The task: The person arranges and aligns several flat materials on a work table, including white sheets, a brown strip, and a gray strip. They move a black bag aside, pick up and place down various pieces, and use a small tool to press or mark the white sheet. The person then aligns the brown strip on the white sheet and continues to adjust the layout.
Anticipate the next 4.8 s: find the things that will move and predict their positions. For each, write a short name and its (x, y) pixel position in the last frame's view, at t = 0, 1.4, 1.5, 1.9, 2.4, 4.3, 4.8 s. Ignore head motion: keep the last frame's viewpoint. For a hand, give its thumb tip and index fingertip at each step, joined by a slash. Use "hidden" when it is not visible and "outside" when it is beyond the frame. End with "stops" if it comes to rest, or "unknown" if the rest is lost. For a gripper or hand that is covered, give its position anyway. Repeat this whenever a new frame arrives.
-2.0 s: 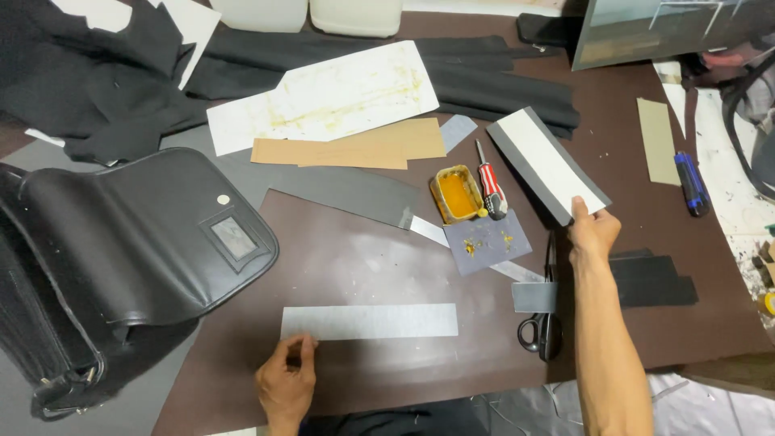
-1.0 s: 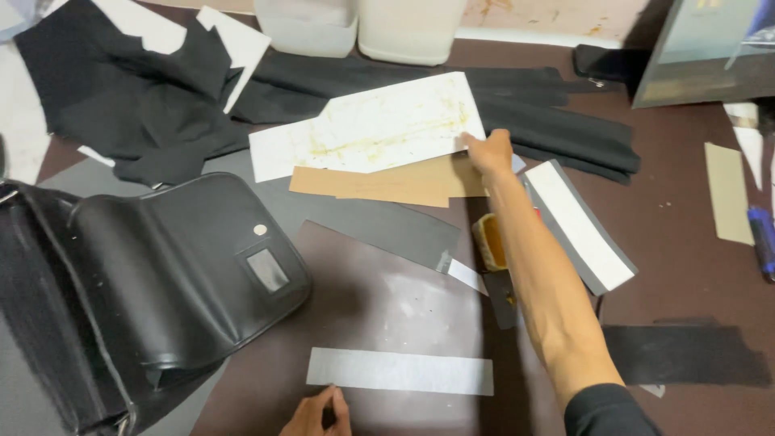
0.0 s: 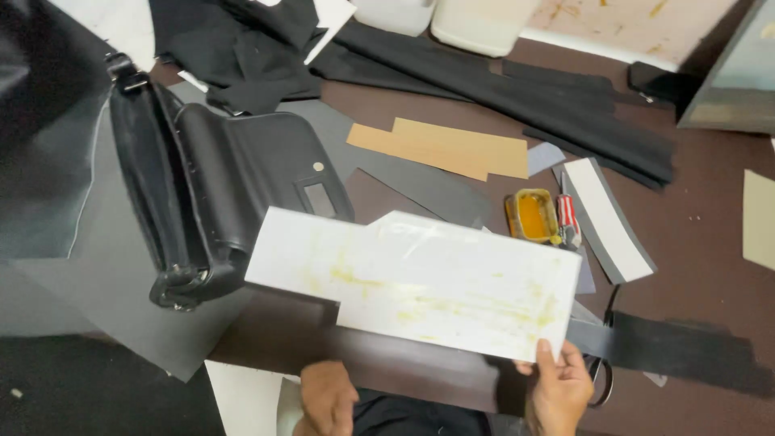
glue-stained white sheet: (418, 283) (392, 319) (389, 327) (384, 335) (382, 342) (521, 306) (521, 306)
narrow brown cardboard strip: (418, 153) (417, 149) (430, 167) (455, 286) (475, 301) hidden (437, 281)
T-shaped white sheet: (329, 18) (329, 18) hidden hidden hidden outside (301, 15)
left hand: (364, 379)/(343, 386) (384, 343)/(376, 298) (379, 346)/(372, 304) (370, 358)/(358, 308) (377, 398)/(376, 345) (268, 7)/outside unknown
right hand: (545, 342)/(547, 342) (464, 180)/(466, 147) (474, 202)/(472, 164) (509, 349)/(520, 308) (520, 370)/(537, 333) unknown

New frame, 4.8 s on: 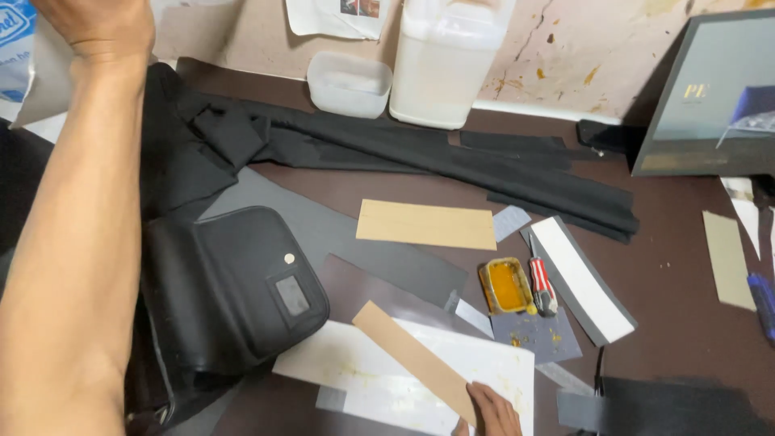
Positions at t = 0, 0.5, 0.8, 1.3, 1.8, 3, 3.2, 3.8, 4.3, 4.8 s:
narrow brown cardboard strip: (420, 363) (431, 364) (517, 394) (702, 428) (485, 377) (441, 376) (439, 380) (429, 408) stops
T-shaped white sheet: (260, 126) (304, 240) (348, 356) outside (395, 408) stops
black leather bag: (212, 309) (212, 309) (212, 309) (212, 309) (212, 309) (183, 300) (160, 299) stops
right hand: (460, 415)/(469, 386) (466, 429)/(475, 400) outside outside outside outside/(485, 420) outside/(497, 411) outside/(500, 413) outside/(495, 413) outside/(492, 410)

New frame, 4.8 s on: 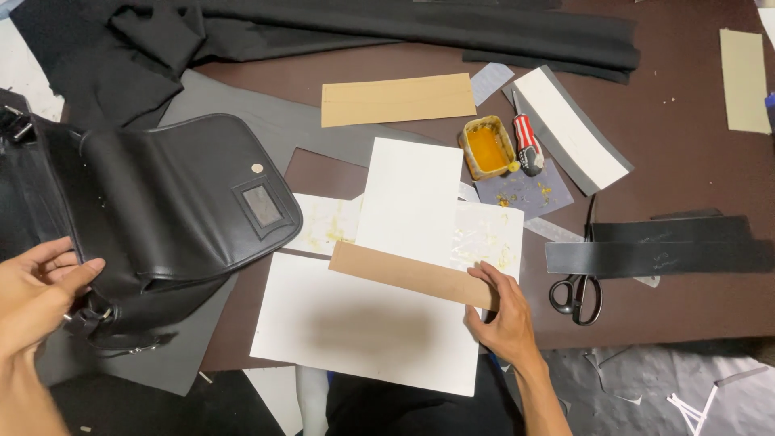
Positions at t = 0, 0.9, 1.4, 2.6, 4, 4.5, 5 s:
dark gray backing sheet: (566, 131) (566, 131) (566, 131) (566, 131) (562, 128) (626, 131) (421, 304)
white strip with glue marks: (569, 130) (569, 130) (569, 130) (569, 130) (565, 125) (630, 131) (420, 304)
narrow brown cardboard strip: (414, 275) (409, 279) (408, 278) (424, 276) (429, 253) stops
T-shaped white sheet: (387, 279) (387, 279) (387, 279) (380, 279) (382, 286) (384, 262) (384, 262)
black leather bag: (145, 224) (161, 220) (151, 218) stops
left hand: (97, 261)/(72, 240) (106, 261)/(83, 239) (112, 249)/(99, 241) (376, 375)/(377, 341) (395, 375)/(388, 343) (401, 363)/(389, 317) (335, 324)/(323, 300)
right hand: (471, 308)/(479, 265) (471, 308)/(482, 261) (469, 309)/(479, 264) (487, 310)/(487, 274) (598, 169)/(623, 172) (665, 220)/(680, 210) (507, 318)/(512, 298)

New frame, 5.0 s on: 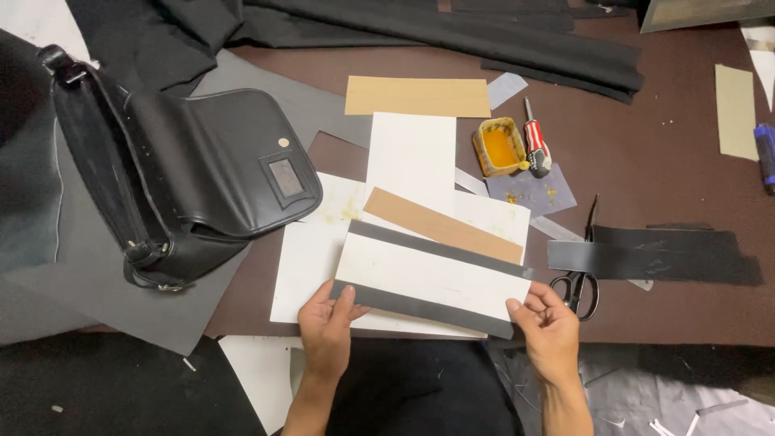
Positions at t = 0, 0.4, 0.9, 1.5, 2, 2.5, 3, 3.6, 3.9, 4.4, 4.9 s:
dark gray backing sheet: (431, 280) (480, 299) (405, 278) (390, 272) (291, 288) (288, 294) (285, 301) outside (566, 395) (566, 364) hidden
white strip with glue marks: (431, 279) (482, 301) (398, 268) (491, 228) (584, 252) (442, 269) stops
left hand: (349, 288)/(336, 270) (375, 304)/(383, 289) (383, 305)/(393, 290) (344, 307)/(340, 332) (226, 329)/(215, 320) unknown
right hand: (510, 302)/(516, 284) (408, 312)/(420, 275) (396, 296)/(402, 272) (546, 212)/(523, 233) (674, 241)/(663, 250) (529, 287)/(522, 279) (486, 297)/(451, 283) outside outside (557, 387)/(571, 384) (564, 396)/(561, 394)

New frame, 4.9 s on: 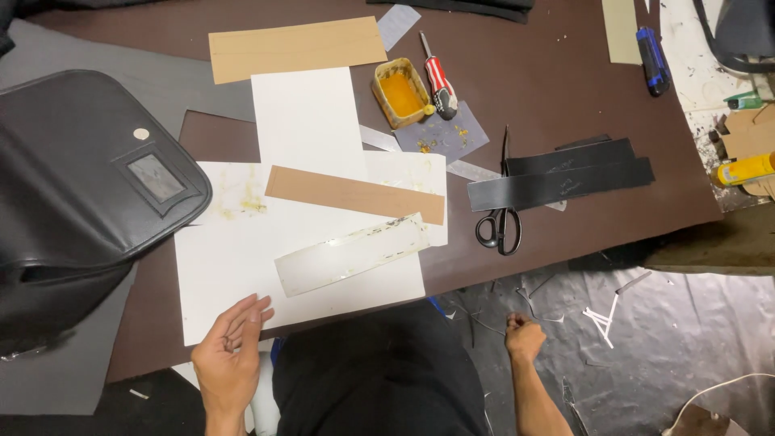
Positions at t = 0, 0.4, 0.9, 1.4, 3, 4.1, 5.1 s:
bunch of black leather strips: (563, 174) (563, 174) (563, 174) (577, 165) (639, 131) stops
small gray rectangular scrap: (441, 134) (441, 134) (441, 134) (441, 134) (441, 134) (441, 134) (504, 120)
left hand: (259, 315)/(257, 298) (274, 314)/(260, 290) (306, 303)/(311, 280) (310, 323)/(295, 281) (313, 321)/(292, 278) (301, 297)/(283, 286) (305, 289)/(290, 272)
right hand: (513, 320)/(510, 318) (536, 282)/(528, 308) (418, 220)/(419, 195) (479, 199)/(511, 174) (464, 113)/(479, 93) (633, 78)/(654, 66) (492, 109)/(494, 89)

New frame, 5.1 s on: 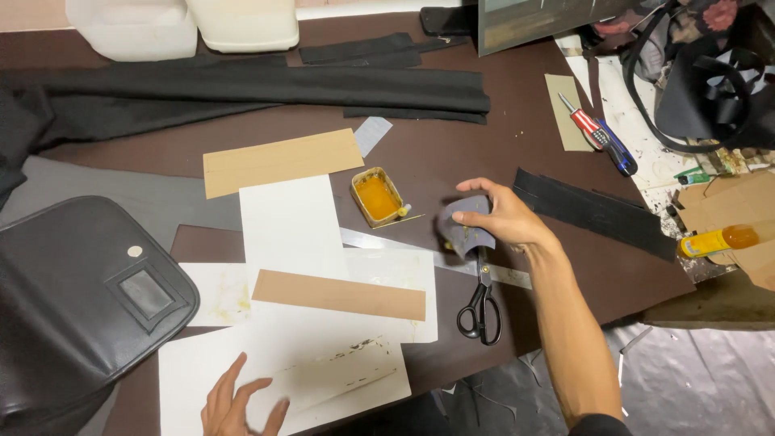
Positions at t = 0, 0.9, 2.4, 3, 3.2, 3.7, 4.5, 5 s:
white strip with glue marks: (329, 378) (329, 378) (329, 378) (329, 378) (329, 378) (329, 378) (321, 378) (336, 356)
small gray rectangular scrap: (466, 225) (368, 187) (365, 185) (361, 186) (380, 176) (446, 158) stops
small tub of amber glue: (378, 196) hidden hidden (346, 209) (368, 205) (440, 177) stops
small white tube with yellow tip: (404, 210) (407, 214) (395, 203) (372, 189) (390, 181) (457, 163) stops
thin stick tool: (397, 222) (397, 222) hidden hidden hidden (399, 223) (386, 314) (391, 356)
left hand: (287, 398)/(272, 382) (359, 188)/(353, 177) (362, 183)/(347, 180) (341, 185)/(343, 182) (354, 176)/(357, 177) (344, 212)/(347, 200) outside/(227, 403) (282, 416)/(269, 379)
right hand: (454, 217)/(456, 195) (409, 220)/(407, 205) (399, 201)/(391, 198) (378, 193)/(379, 159) (371, 216)/(413, 160) (423, 219)/(417, 199) (379, 329)/(390, 295) (381, 373)/(386, 335)

